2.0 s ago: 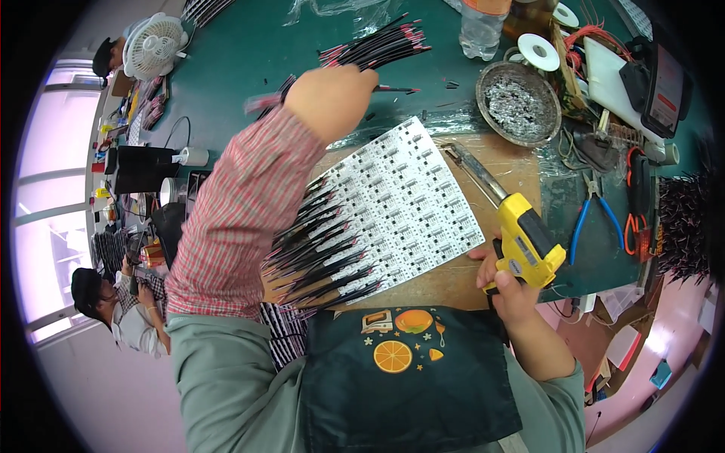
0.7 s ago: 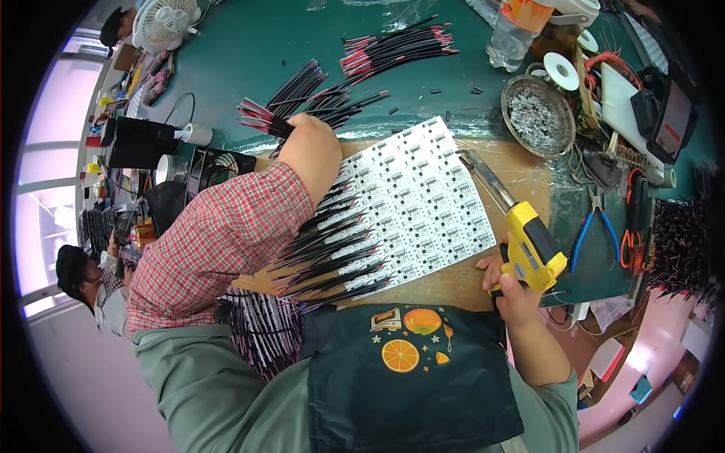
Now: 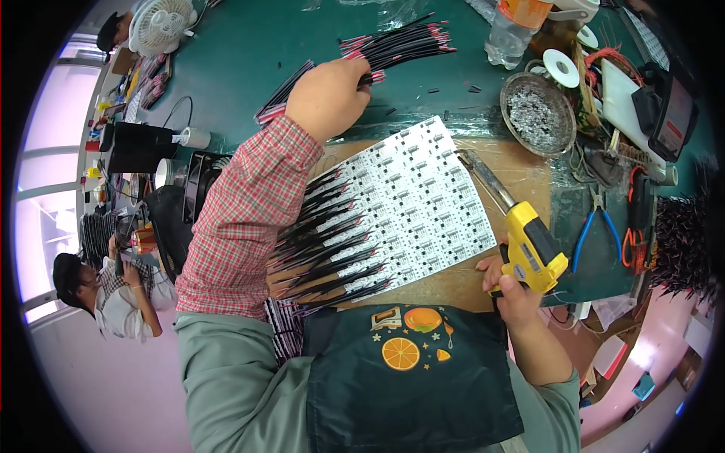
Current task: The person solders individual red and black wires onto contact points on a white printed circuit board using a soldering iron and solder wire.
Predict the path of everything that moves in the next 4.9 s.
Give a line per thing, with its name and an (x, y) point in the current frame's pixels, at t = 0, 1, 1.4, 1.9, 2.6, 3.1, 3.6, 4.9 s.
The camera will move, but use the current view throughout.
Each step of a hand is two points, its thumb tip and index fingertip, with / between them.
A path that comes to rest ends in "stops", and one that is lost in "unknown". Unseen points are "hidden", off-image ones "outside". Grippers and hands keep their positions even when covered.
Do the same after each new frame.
yellow soldering gun: (528, 239) (458, 212) (460, 204) (461, 203) (467, 203) (464, 202) (470, 207) (473, 206)
bunch of black-sleeved red and black wires: (322, 96) (318, 186) (319, 186) (320, 187) (319, 186) (318, 185) (319, 184) (315, 196)
left hand: (366, 90)/(361, 77) (346, 185)/(361, 168) (345, 187)/(361, 168) (347, 187)/(361, 169) (345, 187)/(361, 168) (343, 186)/(362, 169) (342, 186)/(361, 168) (341, 198)/(356, 178)
right hand: (501, 278)/(501, 234) (445, 264)/(449, 242) (444, 252)/(448, 225) (448, 253)/(446, 226) (454, 249)/(454, 215) (452, 250)/(451, 223) (457, 255)/(457, 218) (456, 254)/(456, 215)

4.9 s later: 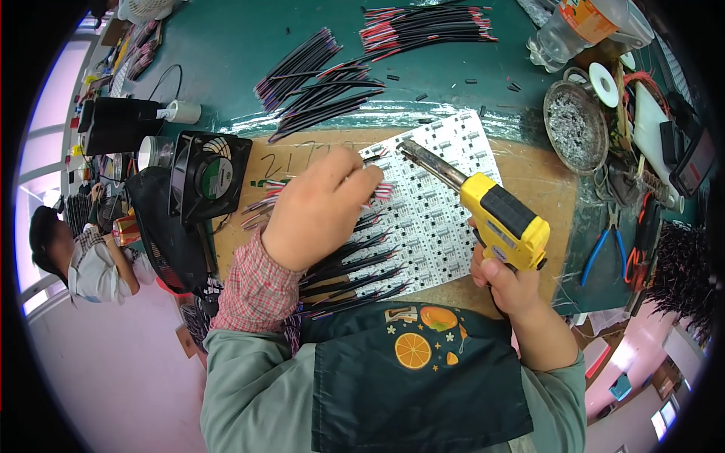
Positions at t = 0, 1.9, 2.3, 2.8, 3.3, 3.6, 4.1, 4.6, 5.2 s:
yellow soldering gun: (498, 213) (491, 235) (499, 244) (494, 239) (501, 246) stops
bunch of black-sleeved red and black wires: (326, 190) (337, 195) (337, 195) (336, 195) (336, 194) (339, 191) (338, 191) (323, 213) (348, 210)
left hand: (356, 193)/(377, 173) (367, 193)/(385, 174) (367, 192)/(387, 175) (366, 193)/(387, 177) (368, 193)/(388, 178) (362, 189)/(386, 175) (365, 190)/(387, 178) (363, 213)/(372, 187) (368, 212)/(389, 194)
right hand: (480, 265)/(477, 218) (472, 284)/(470, 247) (475, 292)/(476, 244) (475, 286)/(472, 252) (478, 292)/(478, 246) (476, 291)/(474, 250) (472, 292)/(472, 255) (476, 291)/(475, 243) (475, 292)/(475, 243)

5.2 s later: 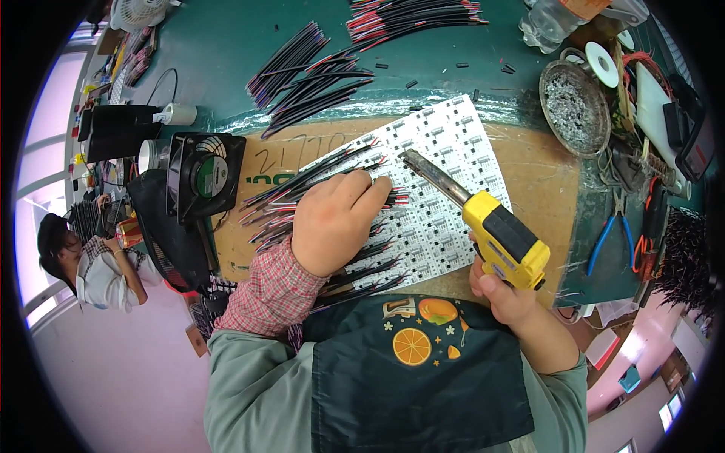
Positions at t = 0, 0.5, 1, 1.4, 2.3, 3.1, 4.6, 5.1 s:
yellow soldering gun: (500, 231) (501, 232) (504, 239) (503, 246) (505, 245) (503, 248) stops
bunch of black-sleeved red and black wires: (342, 202) (340, 206) (340, 206) (339, 214) (339, 215) (338, 210) (336, 211) (343, 222)
left hand: (364, 202)/(383, 184) (357, 205)/(382, 180) (358, 204)/(383, 178) (365, 207)/(386, 184) (374, 206)/(387, 182) (364, 204)/(385, 186) (364, 204)/(383, 188) (368, 221)/(389, 188)
right hand: (475, 283)/(475, 232) (476, 282)/(475, 262) (478, 287)/(476, 267) (478, 295)/(476, 269) (479, 295)/(479, 249) (479, 296)/(477, 266) (480, 303)/(480, 253) (481, 300)/(479, 251)

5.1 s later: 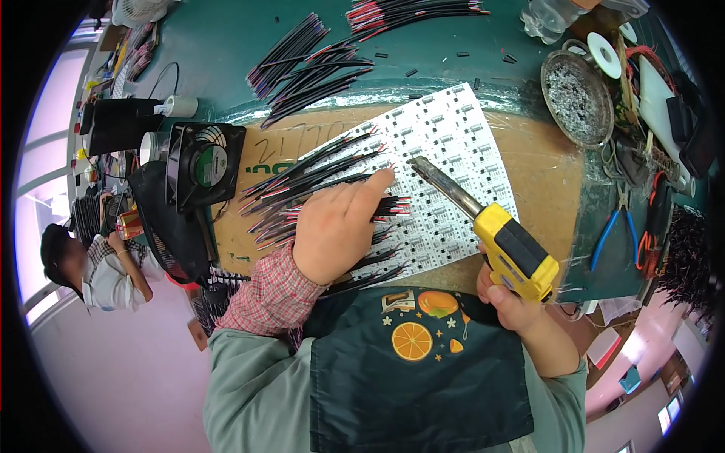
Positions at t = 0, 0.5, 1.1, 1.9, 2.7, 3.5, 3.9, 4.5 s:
yellow soldering gun: (510, 243) (508, 253) (504, 255) (512, 259) (514, 264) (508, 259) (513, 263) (508, 265)
left hand: (369, 210)/(390, 176) (369, 213)/(394, 192) stops
right hand: (482, 293)/(482, 243) (482, 298)/(483, 283) (482, 301)/(483, 275) (484, 306)/(485, 269) (485, 312)/(487, 263) (483, 304)/(481, 279) (484, 311)/(486, 263) (483, 312)/(483, 272)

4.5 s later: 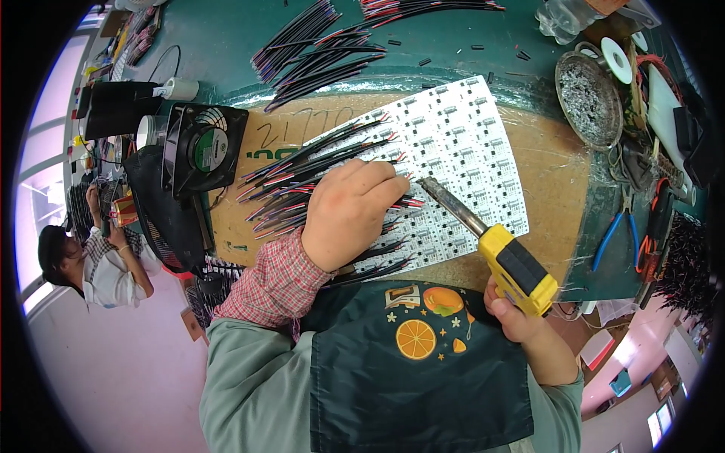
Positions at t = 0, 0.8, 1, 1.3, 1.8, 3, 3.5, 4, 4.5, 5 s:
yellow soldering gun: (512, 262) (525, 262) (525, 264) (516, 270) (520, 270) (524, 272) (521, 273) (519, 274) stops
bunch of black-sleeved red and black wires: (353, 199) (350, 225) (345, 225) (354, 217) (356, 219) (357, 220) (355, 214) stops
left hand: (376, 197)/(403, 185) (371, 224)/(405, 202) (366, 228)/(404, 209) (382, 223)/(404, 200) (382, 220)/(404, 197) (389, 224)/(404, 202) (381, 214)/(406, 201) unknown
right hand: (486, 308)/(486, 268) (495, 308)/(497, 297) (494, 308)/(496, 298) (490, 314)/(493, 301) (490, 313)/(494, 301) (493, 320)/(493, 268) (492, 320)/(494, 272) (490, 317)/(493, 291) (489, 320)/(493, 306) (489, 320)/(493, 305)

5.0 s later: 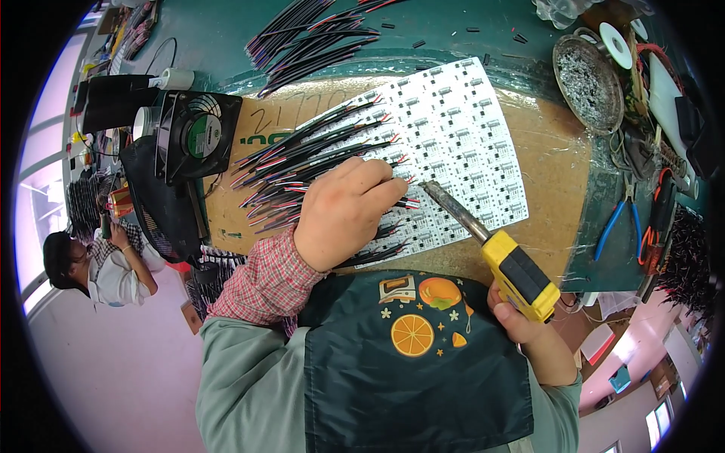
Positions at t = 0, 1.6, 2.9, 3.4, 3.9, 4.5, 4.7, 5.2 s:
yellow soldering gun: (514, 266) (518, 277) (517, 279) (521, 282) (519, 282) (527, 300) (525, 296) (514, 294)
bunch of black-sleeved red and black wires: (349, 197) (357, 227) (358, 221) (354, 219) (356, 219) (348, 243) (359, 249) (372, 240)
left hand: (376, 197)/(400, 186) (382, 224)/(408, 208) (374, 222)/(409, 206) (376, 218)/(408, 206) (380, 217)/(410, 206) (379, 231)/(405, 213) (378, 247)/(409, 233) (402, 237)/(417, 223)
right hand: (488, 309)/(492, 295) (492, 317)/(497, 304) (491, 319)/(497, 308) (493, 322)/(498, 310) (492, 323)/(498, 311) (489, 342)/(495, 313) (492, 338)/(497, 317) (491, 330)/(492, 292)

